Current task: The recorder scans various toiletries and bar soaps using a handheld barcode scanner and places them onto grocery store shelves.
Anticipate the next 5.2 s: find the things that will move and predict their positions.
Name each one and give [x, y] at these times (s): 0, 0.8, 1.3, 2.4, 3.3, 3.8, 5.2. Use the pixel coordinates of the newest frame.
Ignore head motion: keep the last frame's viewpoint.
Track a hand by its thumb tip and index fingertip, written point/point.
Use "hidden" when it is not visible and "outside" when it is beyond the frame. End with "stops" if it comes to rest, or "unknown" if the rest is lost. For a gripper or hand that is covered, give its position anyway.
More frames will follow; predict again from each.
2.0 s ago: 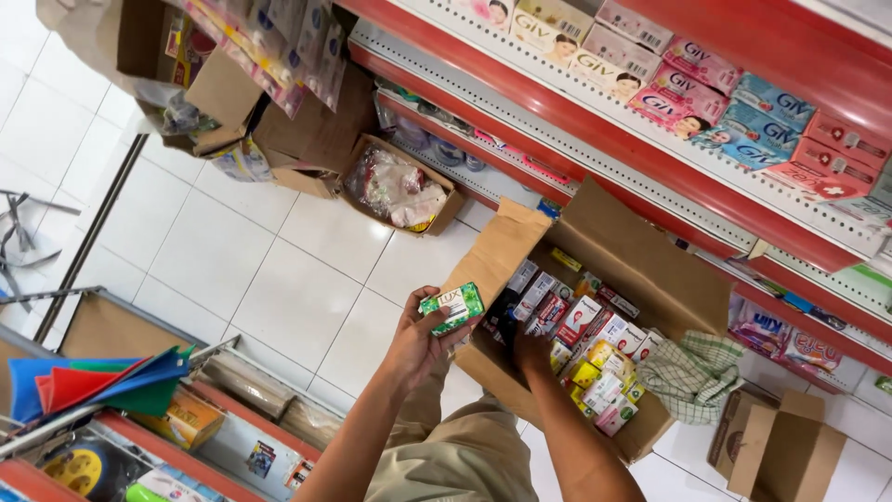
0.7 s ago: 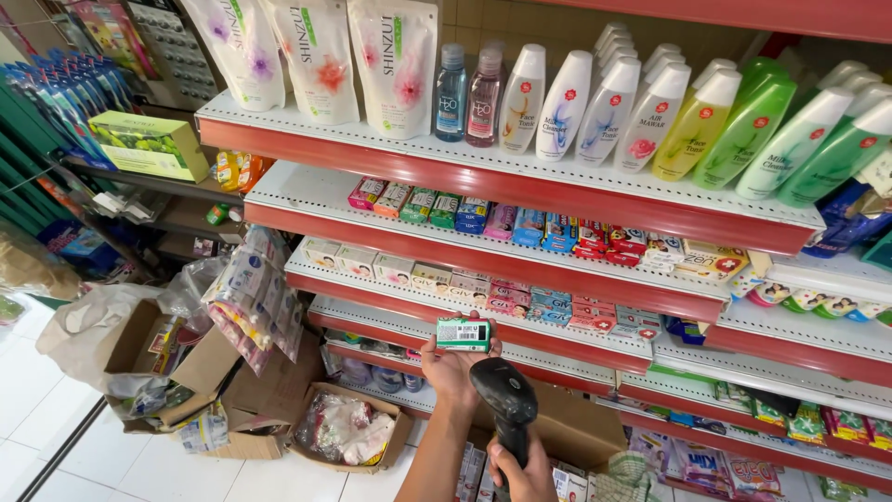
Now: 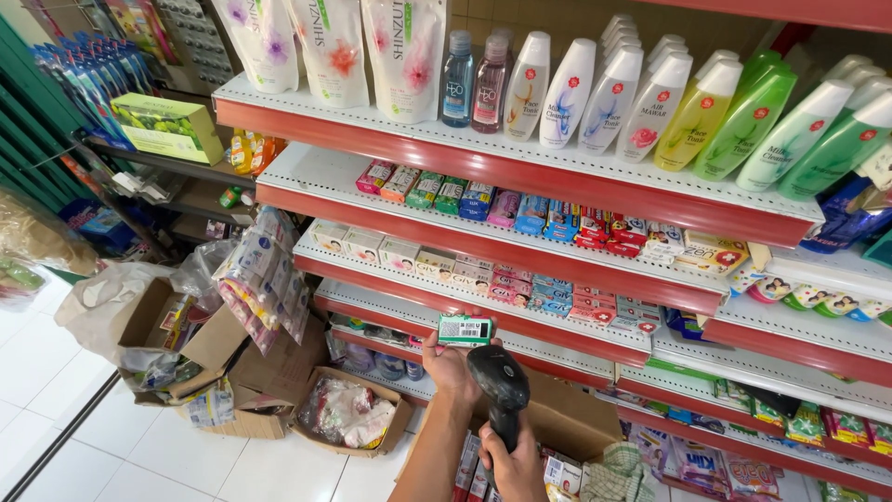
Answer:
green Lux soap bar: [466, 330] [409, 432] [426, 451] [439, 333] [427, 203] [430, 203] hidden
black handheld barcode scanner: [500, 389] [475, 477] [453, 483] [459, 489] stops
left hand: [434, 331]/[461, 310] [381, 437]/[406, 417] [397, 458]/[425, 436] [441, 360]/[429, 315] [431, 224]/[443, 197] [450, 216]/[450, 192] [452, 467]/[431, 433]
right hand: [485, 431]/[491, 410] outside/[478, 486] outside [452, 362]/[463, 342] [451, 223]/[465, 219] [449, 232]/[455, 229] [716, 438]/[722, 426]

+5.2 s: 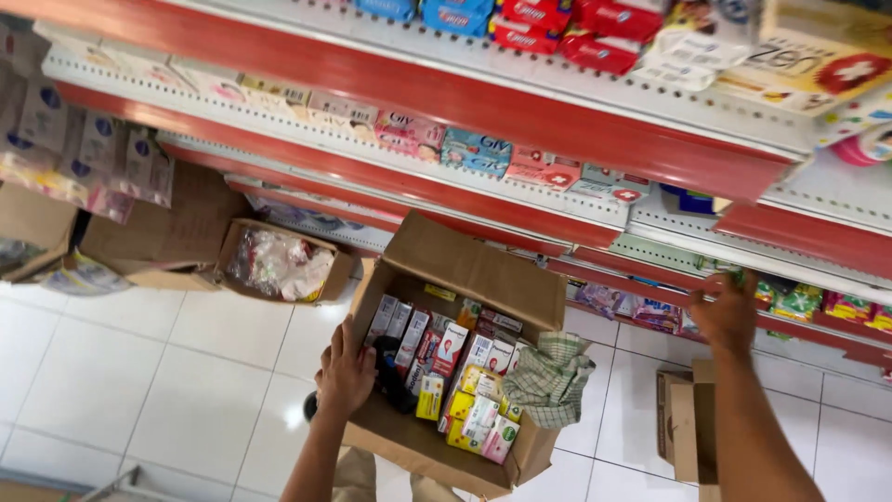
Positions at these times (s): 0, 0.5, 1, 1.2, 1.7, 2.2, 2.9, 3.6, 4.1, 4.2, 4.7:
green checkered cloth: [549, 378] [549, 378] [549, 378] [549, 378] [548, 345] [551, 344] [507, 357] [296, 299] [297, 386] [324, 390] [514, 363]
pink and white Dettol soap bar: [481, 417] [481, 417] [481, 417] [481, 417] [489, 392] [451, 374] [405, 354] [318, 335] [287, 305] [301, 313] [366, 355]
left hand: [372, 352]/[345, 315] [387, 323]/[362, 286] [432, 364]/[421, 342] [442, 376]/[431, 353] [488, 399]/[458, 354] [450, 377]/[447, 357] [365, 327]/[419, 333] [284, 317]/[333, 308] [264, 289]/[316, 286] [290, 297]/[347, 314] [336, 318]/[361, 353]
right hand: [698, 292]/[710, 279] [744, 255]/[750, 250] [706, 316]/[726, 297] [566, 370]/[612, 330] [544, 348]/[566, 322] [549, 349]/[554, 332] [529, 352]/[529, 352] [298, 300]/[335, 292] [296, 413]/[325, 364] [318, 411]/[351, 358] [529, 378]/[545, 355]

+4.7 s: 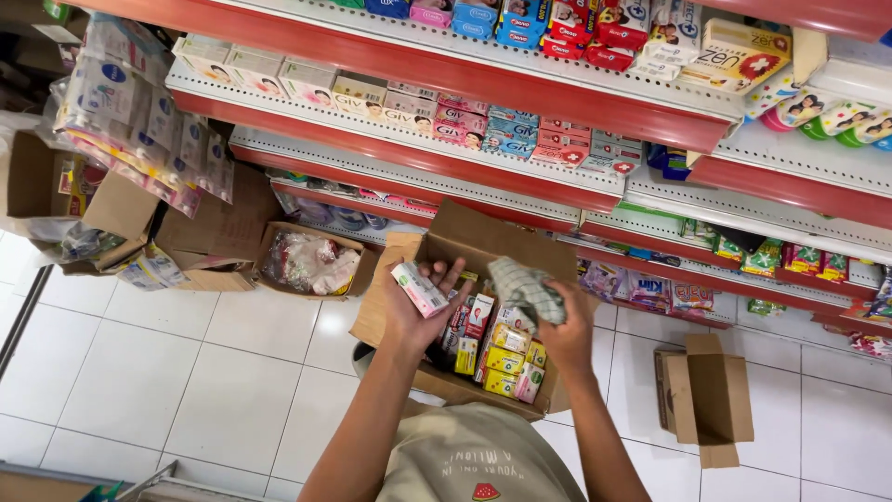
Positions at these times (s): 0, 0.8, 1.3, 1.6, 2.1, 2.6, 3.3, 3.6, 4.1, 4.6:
black handheld barcode scanner: hidden [427, 344] [442, 342] [437, 327] [511, 275] [498, 265] [448, 292] [432, 305] [418, 299] [447, 295]
green checkered cloth: [525, 290] [572, 342] stops
pink and white Dettol soap bar: [420, 289] [403, 284] [363, 306] [380, 283] [404, 213] [424, 186] [397, 186] [386, 191] [373, 196] [320, 203]
left hand: [400, 259]/[420, 279] [382, 287]/[396, 272] [346, 303]/[358, 294] [364, 282]/[383, 282] [390, 223]/[400, 199] [380, 183]/[411, 155] [371, 200]/[392, 161] [362, 204]/[385, 156] [347, 208]/[371, 166] [302, 217]/[320, 189]
right hand: [536, 306]/[547, 282] [436, 363]/[438, 344] [446, 361]/[457, 344] [446, 334]/[441, 339] [500, 312]/[490, 279] [480, 325]/[469, 273] [417, 354]/[432, 302] [408, 370]/[433, 307] [394, 359]/[415, 300] [445, 325]/[451, 302]

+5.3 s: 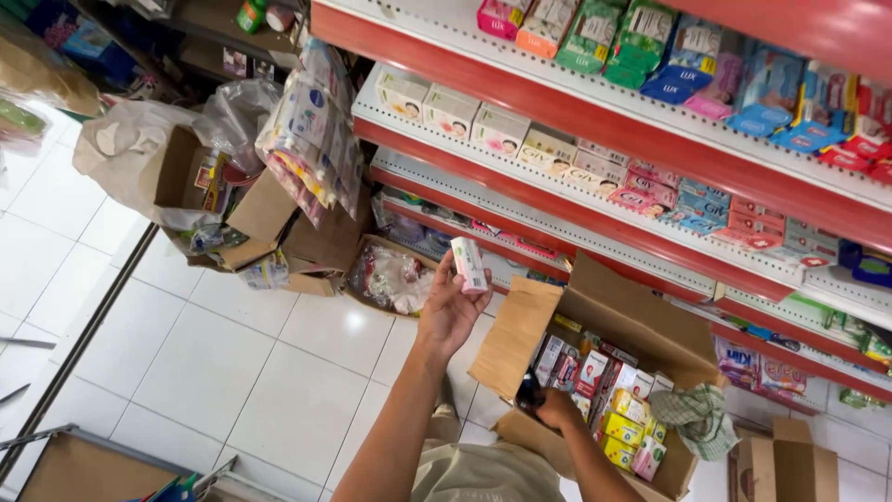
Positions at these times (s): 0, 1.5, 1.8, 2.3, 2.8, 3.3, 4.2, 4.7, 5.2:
black handheld barcode scanner: [530, 395] hidden hidden hidden hidden [527, 344] stops
pink and white Dettol soap bar: [470, 265] [452, 31] [464, 17] [459, 4] outside stops
pink and white Dettol soap bar: [648, 457] [648, 457] [648, 457] [648, 457] [648, 457] [648, 457] [648, 457] [648, 457] [636, 426]
left hand: [456, 277]/[456, 251] [464, 70]/[454, 25] [465, 67]/[493, 33] [470, 60]/[483, 36] [459, 110]/[461, 75] [532, 370]/[532, 328] [520, 368]/[527, 317] [521, 366]/[529, 316] [548, 374]/[547, 343]
right hand: [532, 408]/[534, 393] [490, 107]/[500, 40] [491, 105]/[509, 37] [492, 108]/[515, 41] [536, 267]/[546, 244] [577, 434]/[583, 423] [624, 402]/[622, 371] [638, 399]/[633, 381] [636, 432]/[639, 422]

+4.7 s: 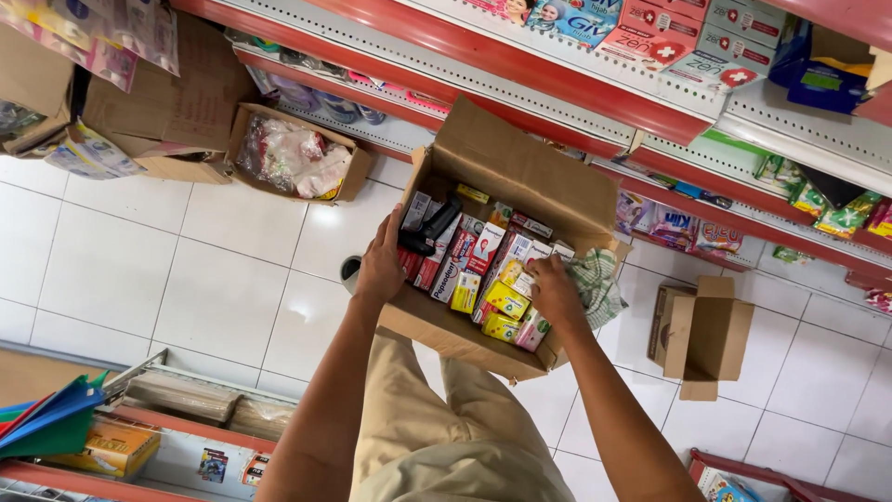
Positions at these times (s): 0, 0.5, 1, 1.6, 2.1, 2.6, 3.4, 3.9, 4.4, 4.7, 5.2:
black handheld barcode scanner: [429, 230] [429, 230] [429, 230] [429, 230] [429, 230] [429, 230] [429, 230] [429, 230] [439, 238] [446, 243] [459, 253]
green checkered cloth: [596, 286] [596, 286] [577, 285] [454, 184] [302, 217] [231, 85] [596, 256] [590, 273] stops
pink and white Dettol soap bar: [532, 330] [521, 318] [468, 256] [411, 232] [327, 201] [213, 160] [332, 205] [332, 208] [298, 203] [303, 199] [310, 186]
left hand: [393, 264]/[395, 205] [419, 270]/[414, 235] [459, 255]/[458, 233] [364, 175]/[435, 173] [267, 150]/[334, 140] [228, 80]/[279, 59] [306, 160]/[363, 153] [303, 187]/[345, 168] [299, 207]/[313, 186] [309, 205]/[330, 191] [315, 175]/[351, 164]
right hand: [535, 288]/[530, 269] [523, 323]/[531, 312] [560, 327]/[561, 284] [473, 171]/[482, 136] [313, 249]/[322, 226] [255, 107]/[256, 53] [604, 280]/[604, 241] [485, 278]/[493, 259] [449, 261]/[443, 247] [447, 273]/[445, 256] [455, 274]/[470, 263]

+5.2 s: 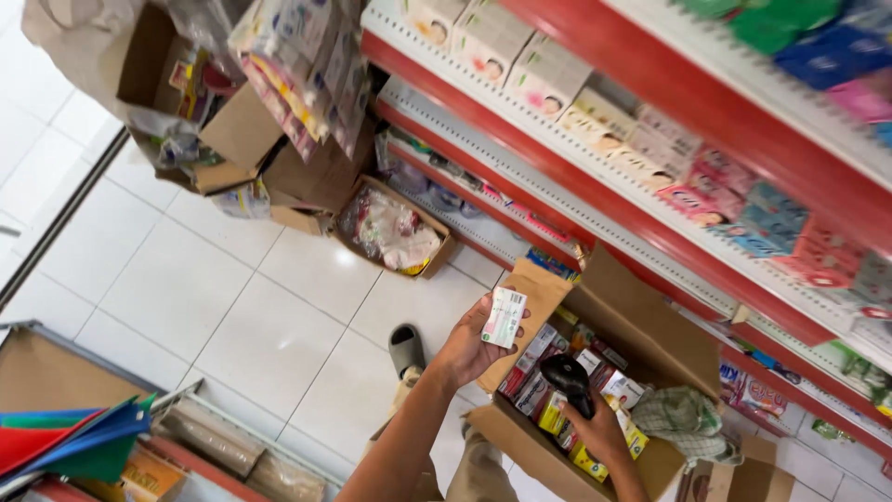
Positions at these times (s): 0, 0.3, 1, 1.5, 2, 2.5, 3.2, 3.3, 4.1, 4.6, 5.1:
black handheld barcode scanner: [569, 382] [646, 399] outside outside [701, 477] [592, 391] [509, 384] [500, 379] hidden hidden hidden
pink and white Dettol soap bar: [503, 318] [559, 312] [690, 342] [709, 352] [685, 341] [595, 294] [513, 298] [507, 297] [459, 188] outside outside
left hand: [486, 296]/[514, 291] [558, 321]/[567, 291] [661, 309]/[715, 313] [663, 307]/[734, 322] [639, 294]/[715, 305] [619, 291]/[615, 272] [500, 321]/[512, 280] [497, 321]/[508, 281] [444, 218]/[449, 179] [442, 5]/outside outside
right hand: [561, 402]/[571, 391] [629, 429]/[629, 426] outside outside outside/[695, 497] [587, 416]/[601, 383] [511, 416]/[508, 404] [506, 414]/[503, 402] [527, 300]/[532, 293] [463, 63]/[479, 23] [505, 12]/outside

